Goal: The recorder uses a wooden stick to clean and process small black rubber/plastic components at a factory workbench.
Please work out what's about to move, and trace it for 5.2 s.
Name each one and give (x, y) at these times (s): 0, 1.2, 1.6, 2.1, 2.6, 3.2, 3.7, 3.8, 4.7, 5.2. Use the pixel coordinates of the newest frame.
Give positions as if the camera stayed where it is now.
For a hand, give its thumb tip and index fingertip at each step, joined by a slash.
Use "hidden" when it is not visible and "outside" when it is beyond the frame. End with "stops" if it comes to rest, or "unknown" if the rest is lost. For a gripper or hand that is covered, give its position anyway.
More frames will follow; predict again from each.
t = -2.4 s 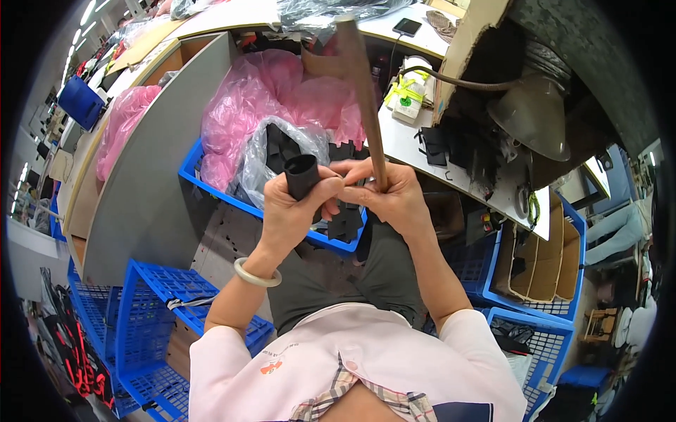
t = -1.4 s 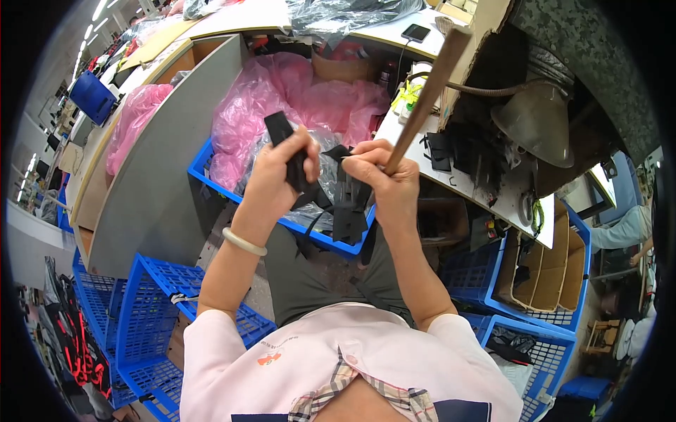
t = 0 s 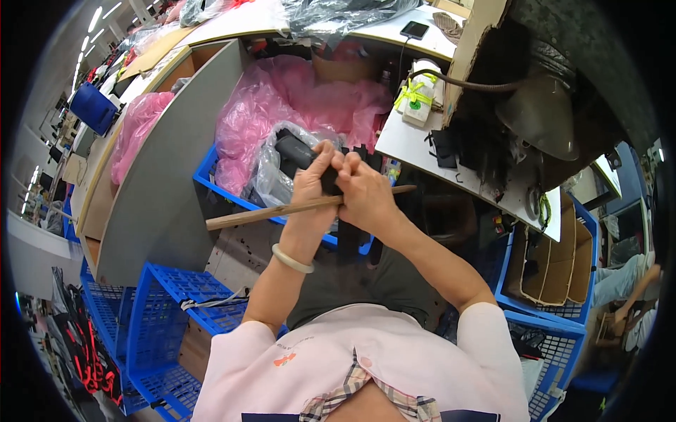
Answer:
wooden stick: (312, 205) (400, 111) (375, 122) (366, 148) (373, 179) (372, 187) (451, 151) (460, 148) (389, 231) (382, 250)
black webbing strap: (344, 200) (341, 206) (343, 207) (341, 204) (351, 217) (357, 175) hidden hidden hidden hidden
short black sleeve: (304, 158) (350, 195) (353, 193) (346, 193) (355, 211) (355, 185) hidden hidden hidden hidden
short black sleeve: (445, 149) (445, 149) (445, 149) (445, 149) (445, 149) (445, 149) (445, 149) (444, 151) (411, 230) (397, 235)
left hand: (322, 142)/(327, 152) (366, 212)/(376, 223) (354, 204)/(373, 218) (357, 214)/(369, 223) (365, 219)/(370, 223) (330, 187)/(331, 186) (427, 174)/(436, 157) (432, 176)/(442, 161) (405, 219)/(404, 231) (394, 226)/(394, 241)
right hand: (344, 200)/(340, 182) (356, 144)/(365, 149) (344, 169)/(356, 173) (344, 160)/(355, 164) (369, 193)/(374, 197) (386, 197)/(385, 193) (461, 163)/(465, 158) (469, 165)/(474, 158) (420, 257)/(424, 244) (412, 263)/(406, 255)

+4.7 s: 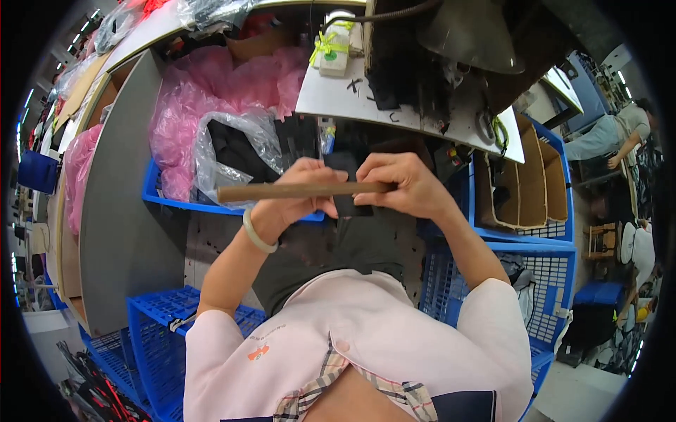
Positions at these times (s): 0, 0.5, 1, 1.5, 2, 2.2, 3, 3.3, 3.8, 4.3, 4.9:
wooden stick: (322, 190) (322, 211) (355, 121) (323, 136) (295, 147) (343, 164) (275, 150) (276, 146) (315, 104) (305, 128) (323, 118)
short black sleeve: (346, 181) (334, 192) (325, 188) (324, 174) (319, 180) (317, 187) (291, 185) (278, 167) (262, 163) (254, 179) (272, 169)
left hand: (339, 172)/(342, 185) (332, 182)/(336, 199) (322, 172)/(332, 177) (340, 182)/(325, 157) (317, 179)/(315, 170) (303, 184)/(306, 180) (286, 184)/(287, 179) (267, 170)/(275, 161) (250, 168)/(255, 170) (239, 173)/(246, 185) (257, 169)/(266, 163)
right hand: (364, 208)/(366, 194) (358, 217)/(348, 210) (350, 175)/(340, 163) (346, 165)/(341, 155) (328, 173)/(329, 164) (318, 189)/(320, 187) (305, 179)/(303, 160) (294, 163)/(298, 149) (271, 166)/(267, 142) (275, 184)/(256, 162) (281, 169)/(274, 145)

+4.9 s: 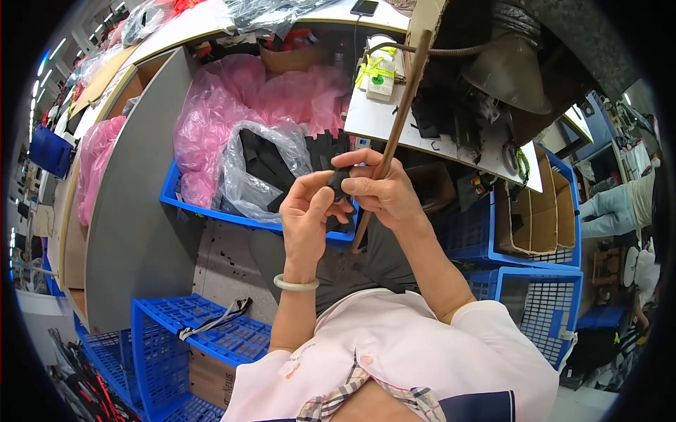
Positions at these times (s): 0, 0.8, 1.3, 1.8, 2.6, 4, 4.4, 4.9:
wooden stick: (393, 142) (389, 142) (374, 136) (391, 140) (408, 140) (366, 154) (337, 173) (329, 177)
short black sleeve: (338, 185) (325, 182) (326, 178) (334, 185) (337, 191) (326, 196) (314, 199) (294, 188)
left hand: (322, 183)/(330, 178) (312, 186)/(322, 170) (313, 191)/(318, 167) (321, 203)/(329, 173) (328, 211)/(333, 170) (305, 198)/(318, 183) (290, 170)/(314, 171) (318, 176)/(325, 195)
right hand: (348, 186)/(339, 161) (346, 184)/(346, 173) (348, 170)/(353, 167) (350, 179)/(351, 175) (352, 172)/(352, 165) (348, 200)/(347, 201) (327, 208)/(333, 226) (314, 199)/(308, 217)

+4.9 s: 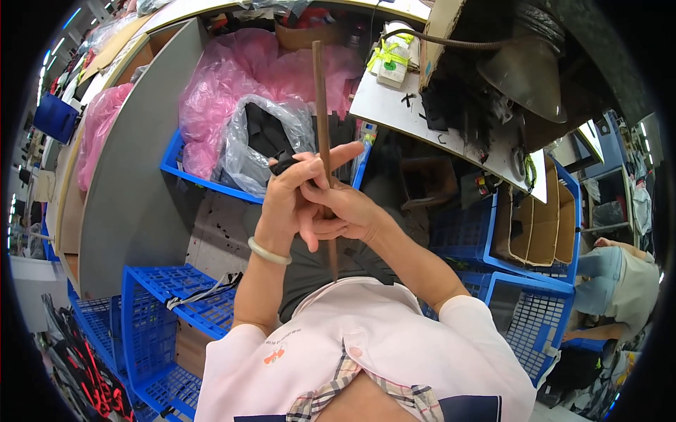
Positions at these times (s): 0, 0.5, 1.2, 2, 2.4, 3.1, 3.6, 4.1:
wooden stick: (324, 158) (346, 153) (290, 192) (349, 197) (304, 196) (270, 163) (301, 137) (302, 146)
short black sleeve: (287, 166) (300, 162) (289, 150) (244, 136) (240, 133) (194, 109) (276, 106) (319, 168)
left hand: (312, 156)/(318, 176) (290, 132)/(321, 152) (296, 123)/(304, 141) (229, 117)/(244, 130) (231, 112)/(242, 123) (240, 102)/(244, 129) (253, 113)/(290, 125) (249, 114)/(287, 94)
right hand: (307, 178)/(299, 197) (323, 154)/(308, 159) (316, 186)/(300, 163) (348, 225)/(330, 220) (349, 239)/(337, 219) (337, 203)/(341, 206) (340, 190)/(342, 197) (356, 196)/(353, 211)

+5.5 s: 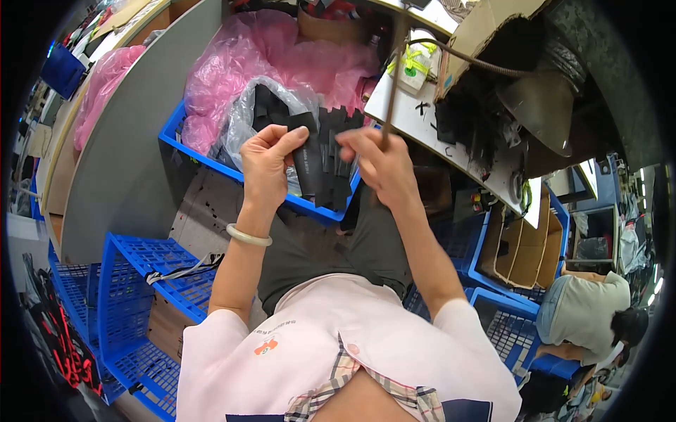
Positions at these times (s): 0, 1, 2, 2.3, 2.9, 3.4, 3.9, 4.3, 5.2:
wooden stick: (390, 111) (307, 140) (371, 145) (387, 148) (410, 160) (492, 159) (402, 174) (376, 240) (330, 173)
short black sleeve: (306, 153) (257, 196) (317, 185) (335, 216) (403, 182) (446, 188) (398, 183) (401, 189) (401, 175)
black webbing strap: hidden (279, 154) (356, 202) (381, 224) (413, 229) (453, 254) (414, 261) (435, 224) (398, 183)
left hand: (301, 128)/(295, 133) (250, 181)/(264, 177) (341, 186)/(350, 177) (363, 218)/(370, 212) (422, 196)/(423, 182) (462, 211)/(459, 208) (402, 167)/(410, 158) (409, 164)/(420, 169) (417, 146)/(413, 147)
right hand: (356, 143)/(349, 153) (302, 174)/(302, 177) (383, 202)/(389, 199) (378, 211)/(382, 207) (427, 215)/(433, 208) (472, 234)/(469, 232) (432, 232)/(443, 238) (451, 234)/(459, 232) (387, 210)/(398, 184)

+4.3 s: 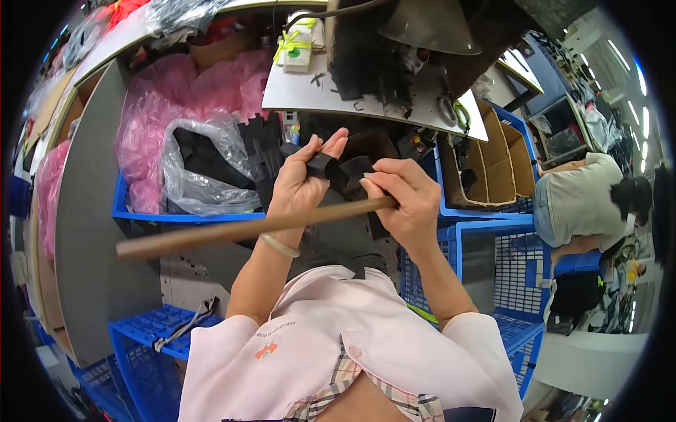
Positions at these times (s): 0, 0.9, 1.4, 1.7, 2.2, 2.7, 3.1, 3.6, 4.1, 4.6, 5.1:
wooden stick: (296, 219) (240, 181) (263, 185) (259, 213) (349, 54) (496, 71) (511, 96) (518, 119) (518, 141) (434, 100) (328, 103)
short black sleeve: (315, 164) (298, 150) (325, 152) (304, 162) (344, 142) (409, 172) (442, 192) (446, 182) (443, 197) (378, 162) (325, 172)
black webbing strap: (354, 179) (301, 158) (327, 157) (309, 168) (342, 149) (386, 205) (411, 223) (424, 210) (439, 206) (376, 174) (322, 169)
left hand: (311, 137)/(324, 137) (300, 117)/(299, 120) (322, 119)/(326, 118) (302, 111)/(316, 116) (360, 158)/(362, 163) (413, 184)/(417, 204) (455, 189)/(452, 210) (466, 190)/(467, 211) (466, 197)/(473, 216) (385, 180)/(395, 197) (338, 180)/(349, 185)
right hand: (370, 181)/(376, 175) (308, 189)/(307, 160) (330, 192)/(322, 165) (316, 197)/(309, 170) (353, 155)/(356, 133) (482, 118)/(462, 120) (497, 160)/(495, 153) (469, 142)/(474, 148) (475, 157)/(478, 165) (401, 134)/(399, 137) (326, 157)/(333, 160)

